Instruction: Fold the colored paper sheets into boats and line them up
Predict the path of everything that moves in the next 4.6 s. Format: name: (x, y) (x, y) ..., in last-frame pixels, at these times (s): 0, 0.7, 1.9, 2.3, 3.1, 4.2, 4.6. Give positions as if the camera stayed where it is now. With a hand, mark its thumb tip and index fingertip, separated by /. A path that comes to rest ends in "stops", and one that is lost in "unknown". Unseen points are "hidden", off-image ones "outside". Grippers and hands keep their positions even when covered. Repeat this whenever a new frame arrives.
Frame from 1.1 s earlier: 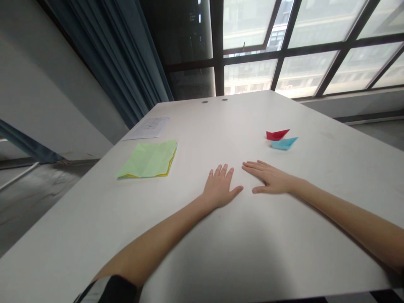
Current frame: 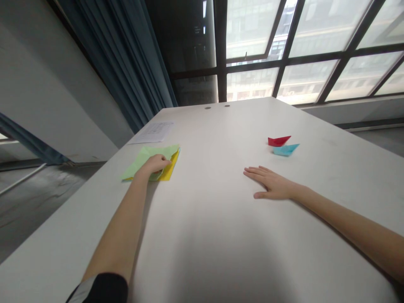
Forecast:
light green paper sheet: (150, 162) (208, 164) (236, 168) (236, 165) (235, 164) (243, 166) (243, 168)
left hand: (171, 163)/(167, 165) (225, 179)/(221, 179) (218, 168)/(207, 158) (215, 169)/(213, 163) (210, 165)/(212, 161) (222, 164)/(224, 163) (234, 177)/(233, 165)

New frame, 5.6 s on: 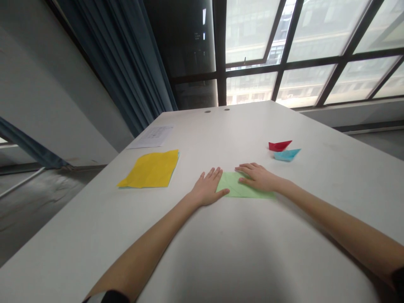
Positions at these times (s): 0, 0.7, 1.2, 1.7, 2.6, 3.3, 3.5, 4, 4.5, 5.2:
light green paper sheet: (243, 185) (233, 183) (238, 177) (235, 177) (234, 179) (238, 187) stops
left hand: (229, 190)/(223, 171) (225, 186)/(219, 169) (211, 168)/(206, 161) (213, 176)/(201, 166) (207, 174)/(206, 172) (205, 179)/(211, 180) (205, 178)/(214, 180) (231, 191)/(231, 181) (229, 196)/(218, 175) (227, 198)/(214, 175)
right hand: (239, 180)/(235, 170) (240, 191)/(238, 189) (249, 157)/(248, 161) (253, 170)/(256, 171) (254, 174)/(255, 175) (258, 171)/(253, 173) (256, 167)/(250, 168) (238, 191)/(231, 180) (243, 198)/(238, 177) (254, 206)/(250, 178)

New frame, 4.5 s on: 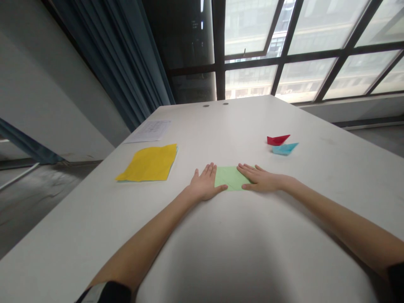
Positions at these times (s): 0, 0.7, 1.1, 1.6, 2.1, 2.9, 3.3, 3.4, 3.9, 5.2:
light green paper sheet: (234, 178) (235, 178) (232, 178) (231, 176) (244, 171) (240, 175) (239, 173) (236, 171) (234, 180) (235, 180)
right hand: (242, 187)/(237, 168) (253, 194)/(249, 168) (242, 195)/(235, 178) (238, 183)/(240, 185) (254, 149)/(254, 154) (252, 168)/(246, 154) (256, 168)/(250, 161) (258, 168)/(253, 163) (267, 165)/(254, 167) (249, 194)/(244, 164)

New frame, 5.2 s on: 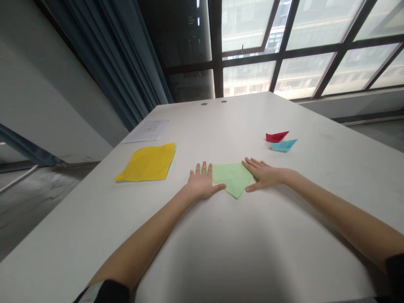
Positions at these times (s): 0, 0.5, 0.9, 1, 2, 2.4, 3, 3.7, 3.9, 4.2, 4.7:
light green paper sheet: (233, 178) (232, 178) (229, 178) (229, 178) (233, 170) (236, 176) (229, 171) (230, 169) (230, 166) (231, 164) (236, 174)
right hand: (246, 192)/(242, 162) (248, 185)/(237, 163) (242, 191)/(232, 174) (242, 190)/(232, 173) (241, 148)/(241, 153) (247, 153)/(242, 145) (242, 164)/(242, 158) (251, 159)/(247, 150) (252, 159)/(252, 156) (255, 158)/(257, 158) (255, 158)/(245, 160)

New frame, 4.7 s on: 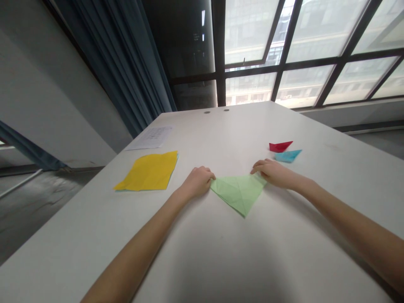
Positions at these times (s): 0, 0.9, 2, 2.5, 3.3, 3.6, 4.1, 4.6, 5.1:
light green paper sheet: (241, 191) (241, 193) (246, 178) (241, 171) (240, 175) (239, 178) (238, 182) (244, 190) (241, 187)
left hand: (209, 180)/(216, 181) (226, 198)/(213, 178) (219, 176)/(205, 158) (219, 164)/(201, 152) (226, 171)/(224, 163) (228, 172)/(225, 165) (228, 173)/(227, 171) (236, 184)/(236, 184) (231, 175)/(228, 176)
right hand: (261, 174)/(250, 175) (261, 202)/(253, 171) (259, 156)/(259, 160) (261, 155)/(260, 153) (255, 166)/(251, 159) (251, 169)/(248, 163) (250, 171)/(247, 168) (249, 173)/(246, 172) (249, 178)/(247, 175)

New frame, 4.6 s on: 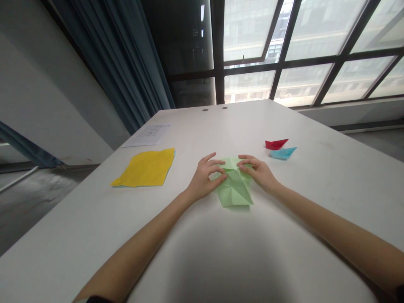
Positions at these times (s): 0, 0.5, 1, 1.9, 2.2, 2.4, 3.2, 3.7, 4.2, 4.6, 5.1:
light green paper sheet: (234, 183) (231, 180) (227, 190) (224, 182) (222, 180) (222, 177) (228, 184) (231, 186) (229, 183) (228, 182) (228, 180)
left hand: (226, 177)/(226, 176) (221, 168)/(218, 169) (229, 178)/(224, 171) (228, 177)/(225, 170) (223, 170)/(219, 168) (221, 168)/(216, 165) (225, 182)/(215, 161) (226, 189)/(228, 188) (229, 192)/(229, 179) (221, 185)/(220, 173) (218, 182)/(216, 174)
right hand: (239, 167)/(237, 165) (238, 171)/(237, 168) (235, 178)/(228, 179) (230, 189)/(223, 176) (232, 183)/(228, 181) (232, 183)/(230, 182) (236, 175)/(237, 162) (237, 177)/(235, 172) (235, 185)/(234, 181) (238, 181)/(235, 179) (238, 180)/(237, 171)

